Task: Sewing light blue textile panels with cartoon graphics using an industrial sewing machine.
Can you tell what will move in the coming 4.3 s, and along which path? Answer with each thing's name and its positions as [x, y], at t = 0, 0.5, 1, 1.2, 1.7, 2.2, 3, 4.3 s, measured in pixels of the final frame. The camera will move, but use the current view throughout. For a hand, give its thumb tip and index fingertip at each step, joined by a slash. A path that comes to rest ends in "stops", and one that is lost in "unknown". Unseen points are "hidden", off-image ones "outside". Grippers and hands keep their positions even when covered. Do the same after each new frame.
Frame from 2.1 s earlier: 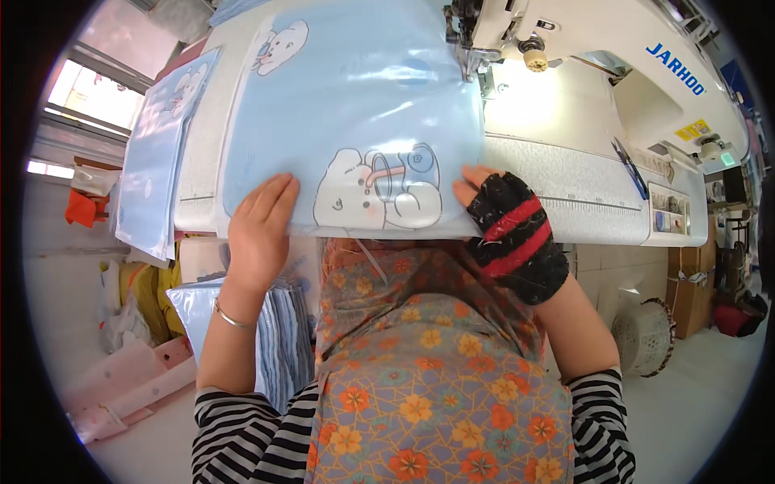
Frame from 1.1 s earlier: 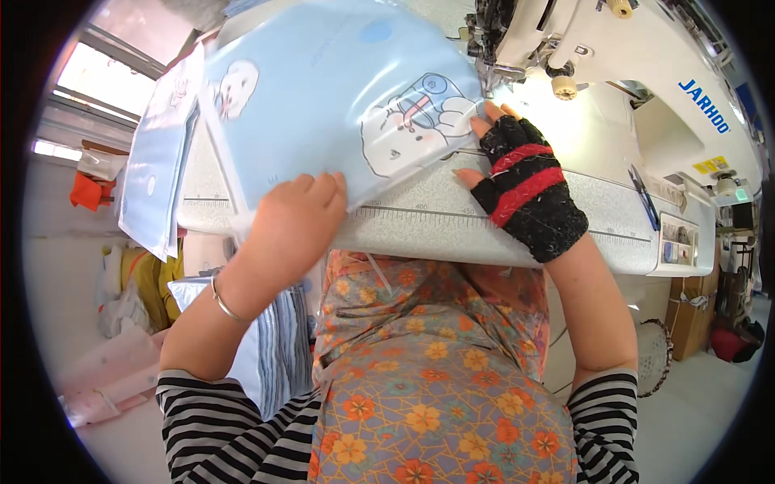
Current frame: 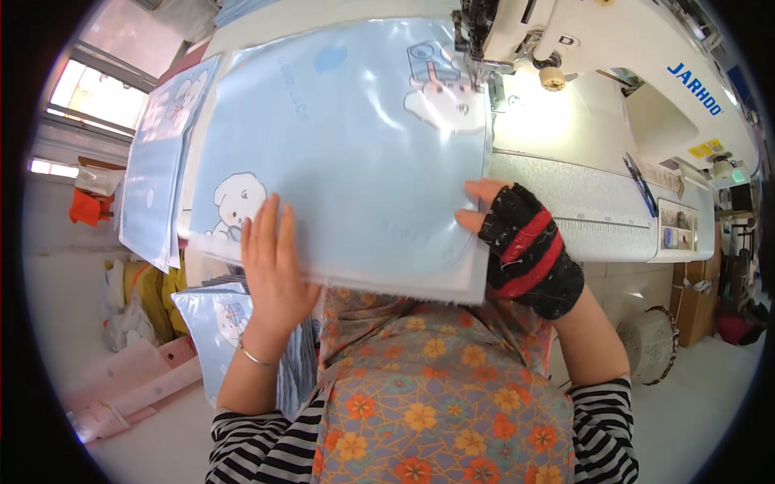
light blue cartoon puppy panel: [345, 151] [346, 143] [350, 119] [349, 117] [345, 111] [340, 75] [320, 142] [356, 159]
left hand: [304, 256]/[296, 210] [280, 258]/[292, 217] [258, 223]/[277, 180] [254, 217]/[268, 162] [259, 216]/[281, 175] [263, 164]/[287, 132] [356, 282]/[358, 256] [236, 249]/[230, 235]
right hand: [486, 243]/[464, 217] [487, 259]/[466, 235] [499, 232]/[475, 205] [510, 201]/[488, 176] [491, 212]/[474, 195] [489, 162]/[472, 143] [483, 158]/[471, 122] [500, 169]/[477, 149]

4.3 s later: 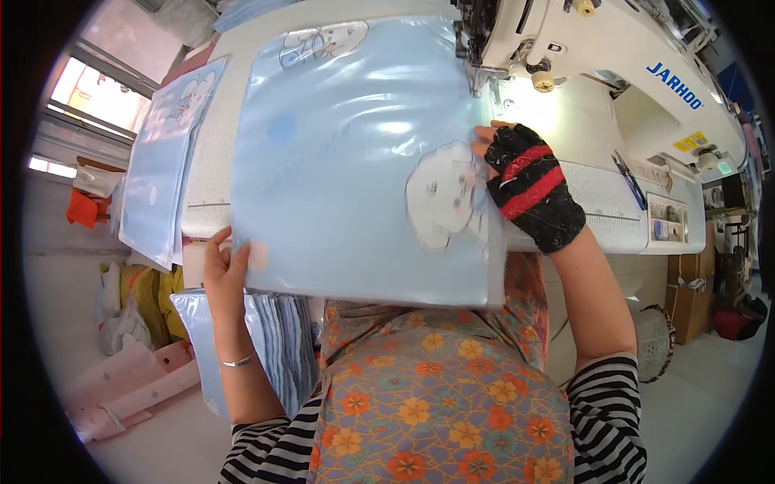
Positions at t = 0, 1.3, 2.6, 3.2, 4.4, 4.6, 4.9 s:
light blue cartoon puppy panel: [363, 157] [366, 46] [312, 114] [347, 208] [353, 59] [357, 47] [338, 40]
left hand: [241, 244]/[235, 230] [262, 104]/[252, 92] [281, 251]/[291, 226] [456, 333]/[469, 305] [463, 153]/[465, 135] [464, 130]/[466, 113] [454, 114]/[456, 88]
right hand: [498, 167]/[477, 148] [489, 169]/[481, 142] [494, 155]/[488, 141] [504, 142]/[477, 124] [504, 147]/[481, 130] [501, 134]/[484, 116] [504, 128]/[492, 119]

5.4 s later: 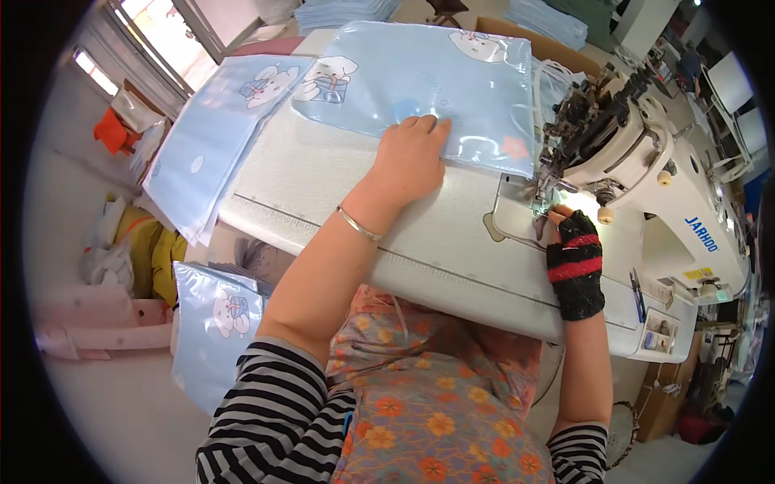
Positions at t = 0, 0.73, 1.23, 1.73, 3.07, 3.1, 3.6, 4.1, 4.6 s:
light blue cartoon puppy panel: [424, 91] [254, 127] [139, 202] [105, 336] hidden hidden hidden hidden hidden
left hand: [433, 155]/[441, 124] [169, 267]/[169, 242] [103, 325]/[98, 305] [99, 401]/[86, 382] unknown
right hand: [558, 228]/[550, 215] [556, 220]/[548, 214] [553, 213]/[547, 204] [560, 205]/[555, 199] [479, 184]/[469, 157] [483, 190]/[473, 163] [493, 208]/[482, 193] [491, 210]/[480, 197] [479, 210]/[471, 198]

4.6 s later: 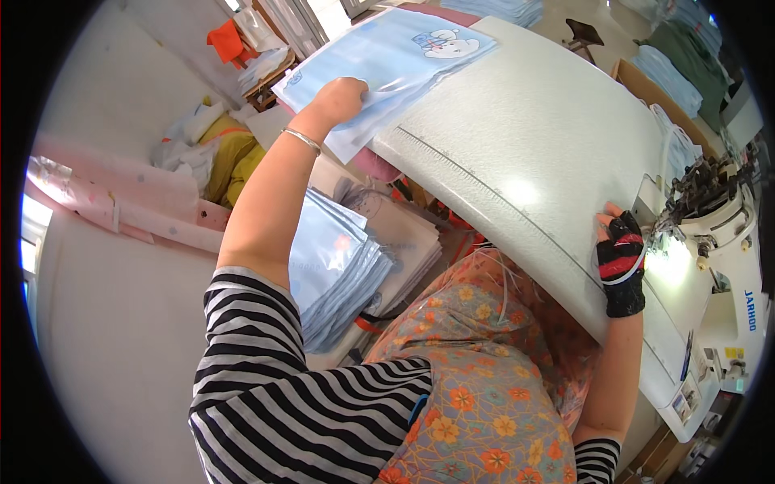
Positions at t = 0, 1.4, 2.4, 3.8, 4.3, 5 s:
light blue cartoon puppy panel: [381, 67] [511, 222] [526, 225] [534, 251] stops
left hand: [360, 97]/[363, 96] [623, 175]/[621, 166] [627, 180]/[628, 172] [603, 216]/[604, 198] [501, 118]/[505, 106] [609, 300]/[626, 275]
right hand: [602, 231]/[600, 218] [596, 288]/[613, 258] [593, 278]/[592, 270] [563, 361]/[586, 335] [536, 342]/[549, 311] [528, 360]/[534, 341]

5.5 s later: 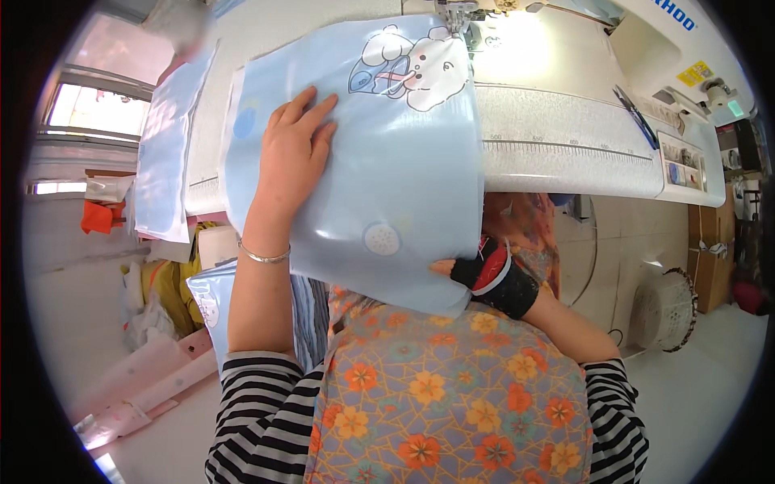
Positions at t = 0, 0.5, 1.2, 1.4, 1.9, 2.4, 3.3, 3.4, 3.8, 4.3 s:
light blue cartoon puppy panel: [361, 163] [351, 157] [353, 108] [346, 112] [347, 105] [338, 57] [311, 64] [309, 89] [319, 122] [327, 108]
left hand: [328, 126]/[333, 100] [459, 136]/[458, 101] [437, 205]/[442, 160] [400, 219]/[416, 177] [310, 215]/[317, 177] [264, 158]/[278, 129] [312, 186]/[320, 149] [337, 210]/[344, 172] [426, 238]/[432, 217] [370, 213]/[377, 174]
right hand: [432, 273]/[429, 245] [436, 263]/[432, 239] [447, 207]/[436, 195] [468, 243]/[467, 231] [474, 212]/[454, 181] [457, 170]/[450, 120] [452, 113]/[448, 65] [459, 107]/[448, 67] [480, 142]/[455, 118] [473, 183]/[463, 156]

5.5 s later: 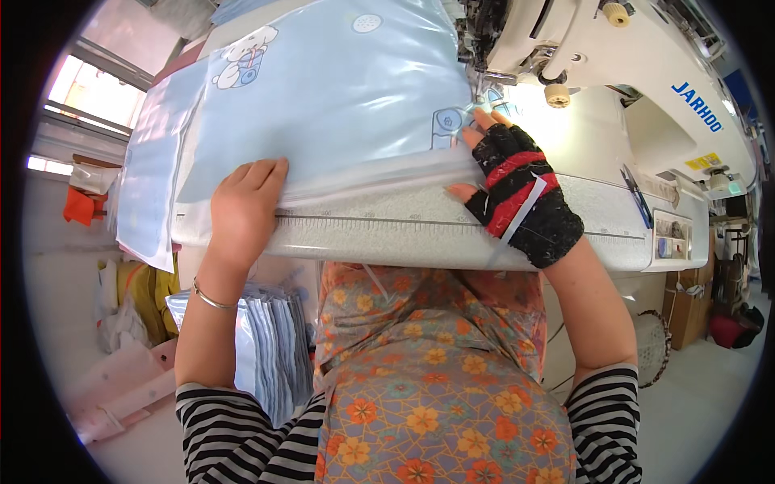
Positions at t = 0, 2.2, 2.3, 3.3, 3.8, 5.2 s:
light blue cartoon puppy panel: [329, 94] [361, 99] [359, 87] [353, 57] [303, 159] [335, 72]
left hand: [264, 193]/[282, 161] [241, 179]/[231, 153] [242, 169]/[233, 143] [237, 164]/[253, 132] [285, 317]/[296, 301] [452, 164]/[464, 147]
right hand: [460, 187]/[467, 129] [491, 186]/[481, 169] [489, 187]/[481, 168] [471, 187]/[474, 145] [455, 191]/[451, 165] [504, 162]/[477, 137]

